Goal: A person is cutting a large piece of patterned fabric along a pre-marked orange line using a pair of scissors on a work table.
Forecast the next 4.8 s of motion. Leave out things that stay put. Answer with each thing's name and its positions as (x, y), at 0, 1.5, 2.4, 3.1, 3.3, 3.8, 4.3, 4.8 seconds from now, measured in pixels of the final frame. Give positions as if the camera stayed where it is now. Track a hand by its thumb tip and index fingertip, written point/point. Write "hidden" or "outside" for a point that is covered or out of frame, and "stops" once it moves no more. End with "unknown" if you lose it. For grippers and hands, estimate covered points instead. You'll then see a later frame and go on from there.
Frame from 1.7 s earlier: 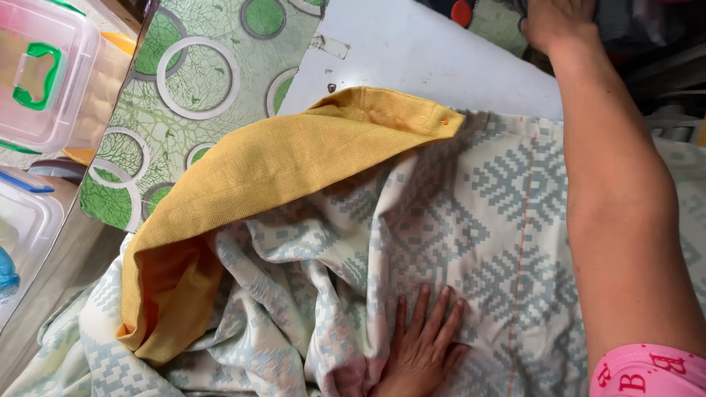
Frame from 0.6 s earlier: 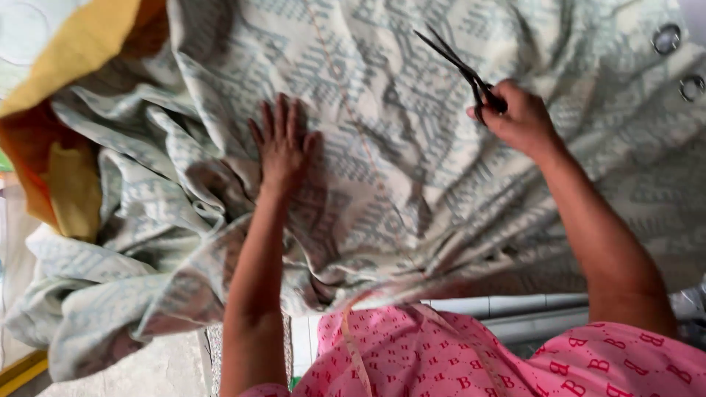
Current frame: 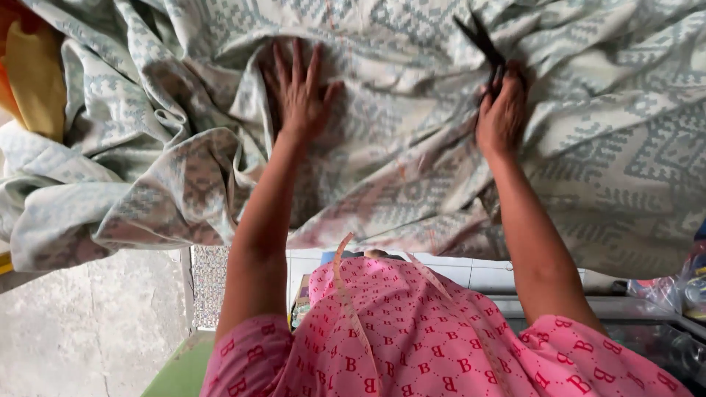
black scissors: (492, 57) (505, 82) (519, 104) (527, 142) (514, 172) (521, 166) (520, 163) (546, 227)
large white and grey-green patterned fabric: (353, 127) (391, 154) (396, 160) (398, 166) (391, 162) (391, 171) (386, 180) (396, 185)
left hand: (340, 84)/(318, 47) (410, 164)/(399, 123) (383, 82)/(377, 50) (422, 155)/(415, 108) (419, 136)/(410, 101) (408, 96)/(403, 64) (440, 226)/(453, 217) (445, 252)/(464, 242)
right hand: (490, 91)/(509, 70) (510, 91)/(504, 76) (523, 105)/(530, 86) (533, 172)/(546, 152) (529, 194)/(526, 185) (530, 192)/(529, 183) (527, 185)/(528, 179) (526, 256)/(526, 259)

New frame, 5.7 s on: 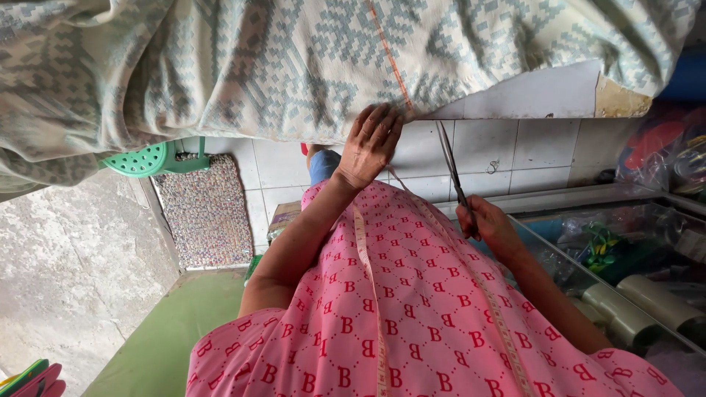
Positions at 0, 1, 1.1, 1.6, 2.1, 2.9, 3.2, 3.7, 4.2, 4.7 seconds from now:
black scissors: (456, 181) (430, 145) (430, 142) (430, 144) (429, 143) (425, 133) (425, 136) (424, 129) stops
large white and grey-green patterned fabric: (320, 66) (312, 76) (312, 77) (312, 75) (310, 74) stops
left hand: (395, 125)/(403, 118) (396, 128)/(404, 119) (397, 128)/(404, 120) (395, 128)/(403, 119) (395, 128)/(404, 119) (394, 128)/(404, 118) (394, 126)/(403, 117) (393, 127)/(403, 118) (394, 126)/(402, 118) (374, 67)/(357, 7)
right hand: (461, 208)/(461, 219) (435, 173)/(441, 189) (434, 173)/(440, 188) (430, 175)/(437, 183) (429, 175)/(437, 183) (424, 164)/(432, 176) (424, 168)/(432, 176) (422, 161)/(431, 169) (415, 167)/(427, 171) (418, 159)/(431, 166)

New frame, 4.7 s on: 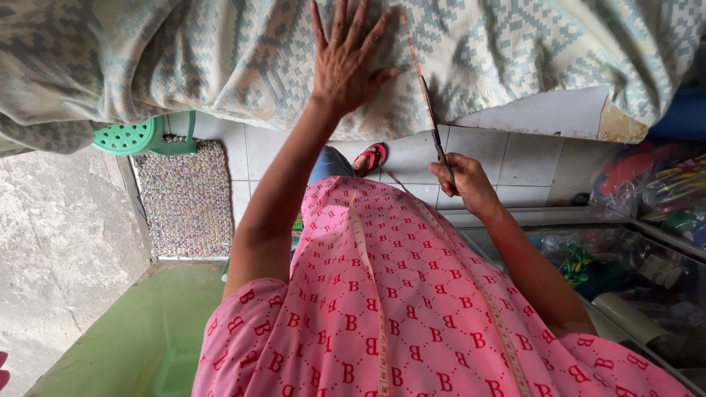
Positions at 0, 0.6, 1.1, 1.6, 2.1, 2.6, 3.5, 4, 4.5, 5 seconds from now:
black scissors: (437, 137) (434, 131) (432, 111) (429, 113) (426, 99) (426, 103) (423, 87) (420, 76) (411, 51) (410, 40)
large white and grey-green patterned fabric: (331, 66) (331, 60) (324, 58) (326, 56) (329, 50) (323, 42) (316, 12) outside outside outside
left hand: (400, 72)/(391, 10) (401, 77)/(396, 15) (401, 84)/(395, 15) (402, 90)/(393, 15) (405, 91)/(388, 7) (406, 87)/(384, 2) (397, 57)/outside (383, 16)/outside (385, 13)/outside (387, 16)/outside
right hand: (431, 167)/(443, 175) (429, 162)/(441, 169) (430, 139)/(441, 154) (425, 146)/(438, 156) (424, 131)/(450, 141) (423, 137)/(431, 144) (421, 120)/(433, 130) (417, 113)/(424, 117) (412, 89)/(424, 98) (411, 78)/(420, 89)

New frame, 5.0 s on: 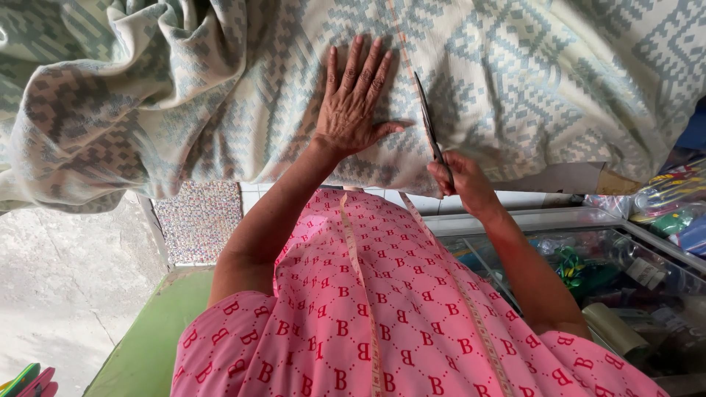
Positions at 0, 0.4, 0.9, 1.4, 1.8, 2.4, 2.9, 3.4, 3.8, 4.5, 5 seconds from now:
black scissors: (430, 132) (429, 129) (424, 111) (422, 98) (425, 109) (427, 130) (424, 123) (417, 103) (414, 90) (407, 73) (407, 72)
large white and grey-green patterned fabric: (342, 93) (336, 88) (331, 81) (331, 72) (326, 65) (334, 81) (327, 82) (321, 78) (317, 76) (307, 70) (304, 66)
left hand: (413, 130)/(391, 52) (408, 131)/(389, 53) (407, 131)/(389, 52) (410, 132)/(391, 55) (411, 135)/(394, 61) (376, 47)/outside (376, 48)/outside (379, 52)/outside (380, 53)/outside (382, 55)/outside (381, 55)/outside
right hand: (431, 167)/(439, 176) (426, 165)/(435, 171) (424, 149)/(433, 157) (423, 135)/(439, 147) (424, 144)/(430, 148) (428, 163)/(438, 171) (423, 160)/(433, 165) (417, 143)/(426, 148) (418, 130)/(428, 140) (411, 114)/(423, 124) (409, 118)/(417, 122)

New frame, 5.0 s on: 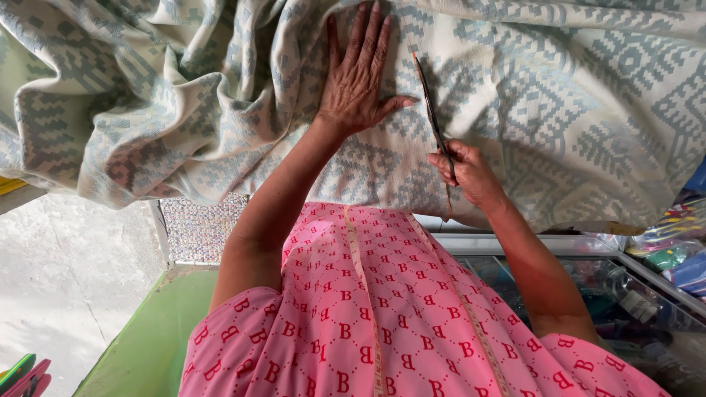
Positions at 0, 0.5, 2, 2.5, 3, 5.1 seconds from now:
black scissors: (434, 119) (429, 105) (614, 107) (604, 117) (602, 114) (471, 205)
large white and grey-green patterned fabric: (347, 108) (345, 108) (382, 80) (384, 80) (385, 90) (406, 166)
left hand: (417, 106)/(388, 20) (418, 104)/(388, 20) outside unknown
right hand: (432, 158)/(439, 163) (427, 143)/(435, 150) (598, 146)/(608, 138) (600, 152)/(606, 142) (602, 151)/(602, 145) (475, 235)/(484, 246)

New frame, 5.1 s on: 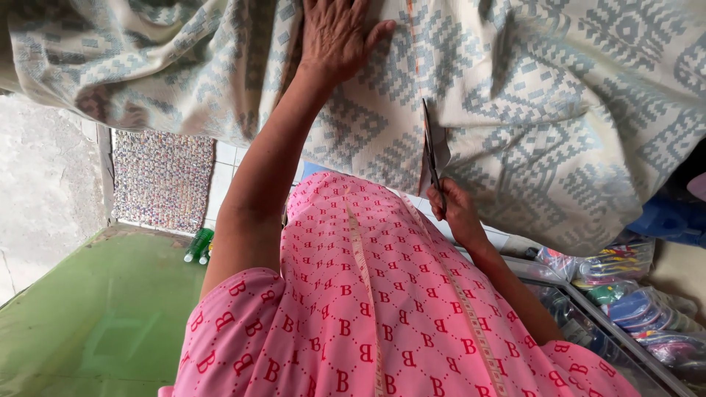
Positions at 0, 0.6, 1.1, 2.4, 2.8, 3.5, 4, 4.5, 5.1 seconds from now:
black scissors: (430, 157) (430, 148) (428, 145) (424, 106) (424, 81) (424, 80) (420, 57) (415, 27) (415, 32)
large white and grey-green patterned fabric: (370, 99) (366, 100) (366, 101) (358, 62) (356, 53) (352, 33) (351, 8) (347, 3) (345, 2)
left hand: (391, 24)/outside (389, 22)/outside (388, 20)/outside (391, 7)/outside (391, 5)/outside outside outside outside outside
right hand: (429, 191)/(437, 203) (429, 181)/(433, 194) (423, 177)/(426, 185) (419, 143)/(423, 149) (421, 116)/(430, 131) (424, 116)/(427, 123) (418, 99)/(423, 106) (417, 70)/(430, 85) (414, 71)/(426, 83)

